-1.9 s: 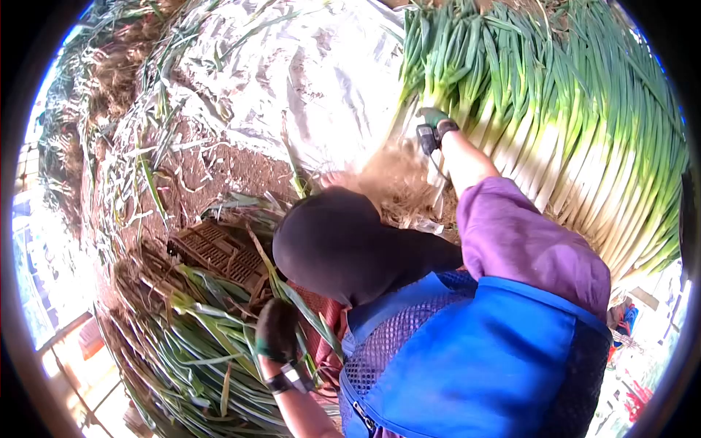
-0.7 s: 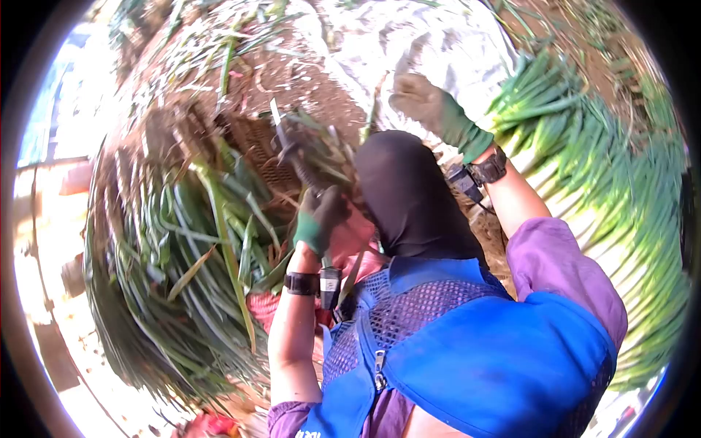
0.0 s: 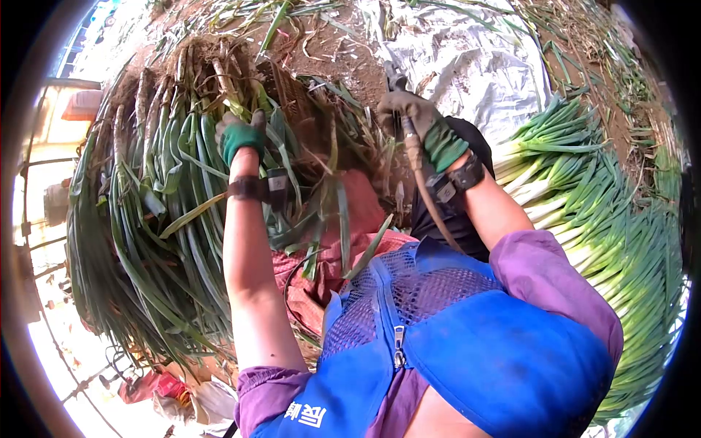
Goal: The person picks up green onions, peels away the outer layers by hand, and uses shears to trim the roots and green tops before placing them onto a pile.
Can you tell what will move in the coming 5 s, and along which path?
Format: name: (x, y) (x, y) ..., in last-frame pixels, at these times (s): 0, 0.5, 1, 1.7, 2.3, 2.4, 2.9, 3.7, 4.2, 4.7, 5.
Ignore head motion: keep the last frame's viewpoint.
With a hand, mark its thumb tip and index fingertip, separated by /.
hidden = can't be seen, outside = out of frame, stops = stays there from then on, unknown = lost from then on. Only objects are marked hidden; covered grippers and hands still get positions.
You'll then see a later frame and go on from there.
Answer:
metal trimming tool with hose: (400, 96) (375, 87) (302, 169) (267, 141) (258, 176) (251, 170) (249, 157) (254, 143) (261, 173) (203, 267) (253, 114)
thin green onion: (239, 115) (334, 153) (244, 159) (252, 152) (246, 134) (244, 132) (260, 141) (255, 123) (251, 139) (151, 256) (154, 418)
long green onion: (235, 109) (235, 109) (236, 132) (241, 141) (233, 118) (231, 116) (246, 116) stops
left hand: (260, 115)/(230, 117) (339, 167)/(332, 167) (251, 170)/(248, 170) (244, 169)/(258, 161) (258, 174)/(255, 153) (259, 172)/(251, 148) (255, 153)/(260, 146) (257, 142)/(265, 137) (274, 169)/(273, 159) (185, 300)/(162, 277) (140, 425)/(126, 405)
right hand: (400, 101)/(380, 108) (374, 96)/(366, 95) (317, 200)/(314, 182) (279, 185)/(286, 155) (374, 190)/(377, 185) (375, 197)/(379, 192) (370, 168)/(373, 165) (343, 177)/(346, 175) (284, 177)/(268, 144) (232, 286)/(193, 261) (259, 149)/(246, 130)

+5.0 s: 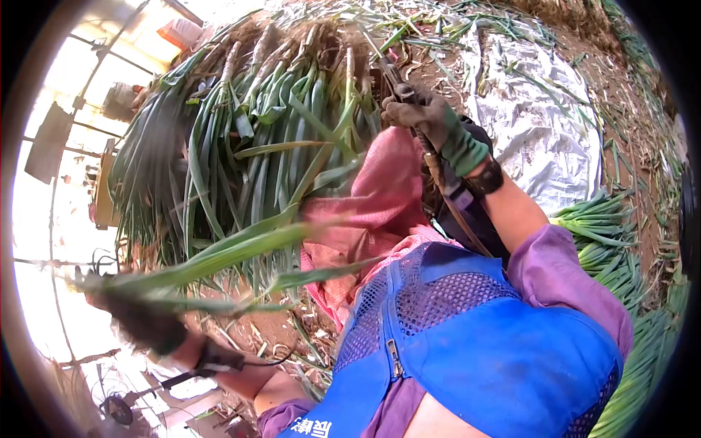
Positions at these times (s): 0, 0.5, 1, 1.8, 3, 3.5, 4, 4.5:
metal trimming tool with hose: (399, 88) (369, 162) (386, 163) (360, 114) (386, 131) (394, 125) (386, 137) (396, 153)
thin green onion: (142, 285) (271, 109) (340, 135) (338, 129) (402, 174) (402, 174) (402, 174) hidden
long green onion: (349, 109) (349, 109) (349, 109) (349, 109) (347, 114) (294, 59) (56, 188) (347, 148)
left hand: (116, 288)/(114, 263) (285, 141)/(283, 123) (344, 156)/(343, 151) (340, 148)/(344, 150) (362, 133)/(342, 121) (332, 62)/(321, 49) (70, 145)/(64, 146) (362, 157)/(351, 158)
right hand: (393, 112)/(386, 97) (377, 190)/(386, 161) (406, 196)/(401, 181) (362, 130)/(367, 135) (388, 152)/(399, 148) (395, 144)/(405, 141) (388, 153)/(398, 154) (402, 178)/(410, 179)

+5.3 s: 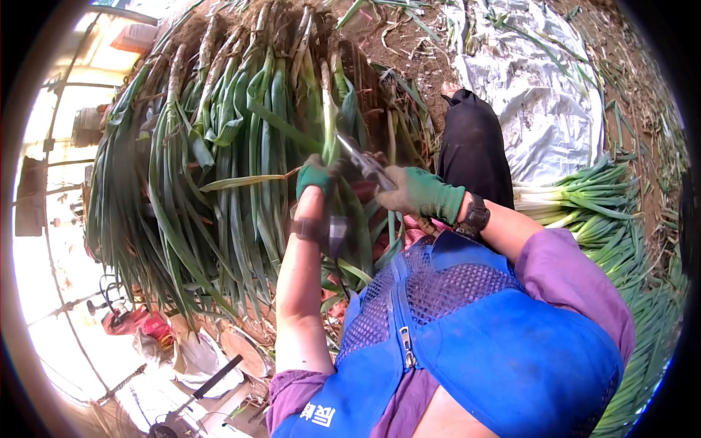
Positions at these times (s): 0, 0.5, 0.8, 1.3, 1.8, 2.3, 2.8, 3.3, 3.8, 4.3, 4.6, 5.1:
metal trimming tool with hose: (370, 168) (344, 110) (347, 114) (346, 121) (387, 174) (379, 141) (408, 88) (384, 125) (379, 125) (378, 138) (378, 174) (377, 144)
long green onion: (331, 148) (334, 147) (334, 148) (327, 144) (341, 143) (344, 161) (347, 128) (388, 163) stops
green onion with dry leaves: (171, 107) (171, 107) (171, 107) (171, 107) (171, 107) (171, 107) (171, 107) (171, 107) (174, 117) (322, 173) (331, 143) (340, 140)
left hand: (343, 164)/(335, 162) (343, 169)/(329, 165) (345, 171)/(338, 168) (323, 158)/(332, 164) (344, 152)/(348, 160) (342, 192)/(346, 173) (343, 145)/(344, 119) (272, 111)/(267, 105) (190, 133)/(172, 144) (329, 202)/(304, 186) (338, 168)/(320, 163) (339, 172)/(315, 140)
right hand: (381, 198)/(390, 188) (349, 131)/(364, 132) (352, 132)/(364, 133) (352, 137)/(358, 147) (404, 210)/(414, 204) (388, 168)/(399, 165) (402, 122)/(406, 112) (381, 147)/(390, 151) (377, 149)/(386, 145) (375, 159)/(384, 158) (393, 212)/(400, 199) (383, 171)/(397, 168)

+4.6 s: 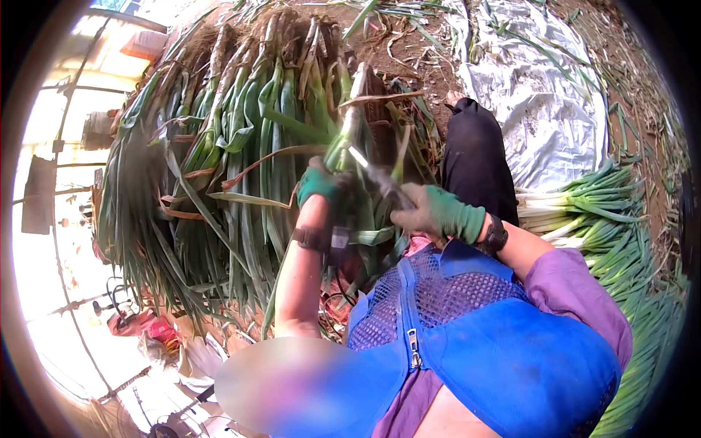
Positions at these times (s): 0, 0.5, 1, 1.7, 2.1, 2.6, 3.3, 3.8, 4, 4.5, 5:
metal trimming tool with hose: (383, 181) (382, 152) (389, 129) (380, 121) (418, 109) (411, 110) (393, 119) (365, 168) (374, 168) (359, 178) (363, 166)
green onion with dry leaves: (338, 151) (347, 148) (349, 150) (342, 154) (357, 145) (379, 163) stops
thick green onion: hidden hidden hidden (213, 120) (213, 120) (213, 120) (214, 140) (305, 140) (306, 143) (308, 141) (317, 130)
left hand: (345, 175)/(328, 170) (346, 179)/(323, 148) (351, 173)/(352, 171) (338, 182)/(348, 184) (364, 176)/(359, 166) (359, 169)/(352, 165) (225, 157)/(216, 156) (311, 155)/(304, 159) (308, 159)/(309, 155) (309, 157)/(304, 152) (313, 143)/(298, 149)
right hand: (398, 217)/(405, 205) (388, 178)/(402, 175) (385, 149)/(397, 157) (379, 143)/(385, 159) (410, 125)/(412, 132) (407, 126)/(407, 133) (387, 138)/(390, 139) (382, 202)/(380, 193) (381, 200)/(383, 192) (371, 209)/(377, 196) (370, 195)/(383, 187)

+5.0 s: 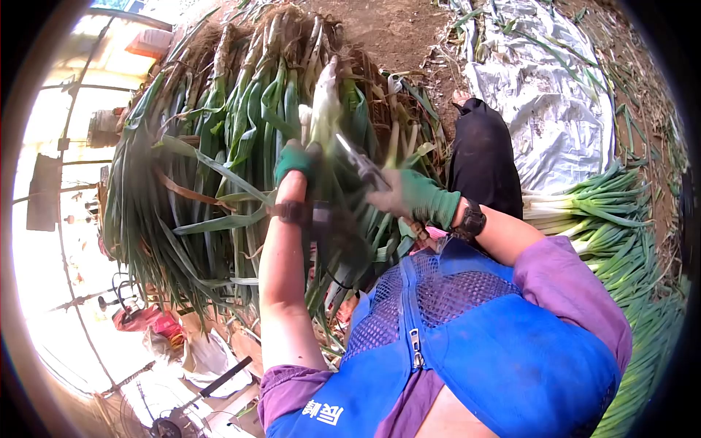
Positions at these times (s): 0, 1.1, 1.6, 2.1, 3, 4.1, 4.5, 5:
metal trimming tool with hose: (365, 169) (377, 112) (373, 128) (367, 116) (415, 93) (410, 98) (396, 97) (393, 104)
thick green onion: (320, 131) (342, 123) (331, 180) (336, 183) (367, 156) (399, 162) stops
leafy green onion: hidden hidden hidden hidden (247, 86) (241, 83) (239, 94) (236, 137)
left hand: (316, 145)/(301, 150) (350, 142)/(336, 140) (349, 191)/(340, 192) (352, 197)/(345, 201) (376, 162)/(375, 169) (249, 89)/(236, 85) (251, 109)/(237, 108) (238, 150)/(217, 146)
right hand: (372, 198)/(385, 190) (378, 139)/(393, 134) (374, 151)/(388, 149) (372, 138)/(383, 137) (404, 109)/(412, 114) (404, 123)/(393, 114) (391, 104)/(389, 111) (388, 112)/(386, 116)

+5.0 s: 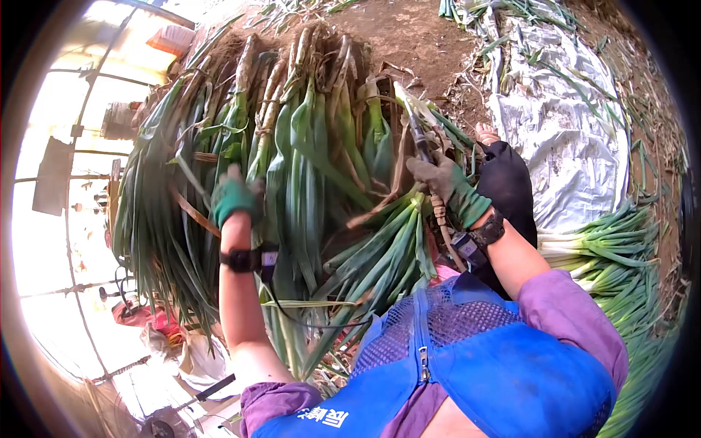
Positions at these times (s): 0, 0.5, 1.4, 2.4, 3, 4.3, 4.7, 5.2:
metal trimming tool with hose: (422, 147) (426, 151) (411, 236) (398, 225) (396, 215) (456, 148) (437, 148) (428, 152)
leafy green onion: (257, 166) (254, 163) (353, 192) (353, 179) (353, 189) (392, 209) stops
left hand: (259, 179)/(236, 172) (267, 168)/(260, 168) (356, 202)/(344, 190) (342, 183)/(332, 194) (364, 203)/(362, 193) (391, 217)/(385, 212) (268, 147)/(252, 144) (261, 167)/(259, 171)
right hand: (416, 156)/(413, 158) (422, 156)/(414, 162) (423, 272)/(434, 263) (408, 254)/(415, 243) (402, 243)/(414, 231) (449, 154)/(442, 156) (427, 159)/(424, 162) (418, 170)/(425, 170)

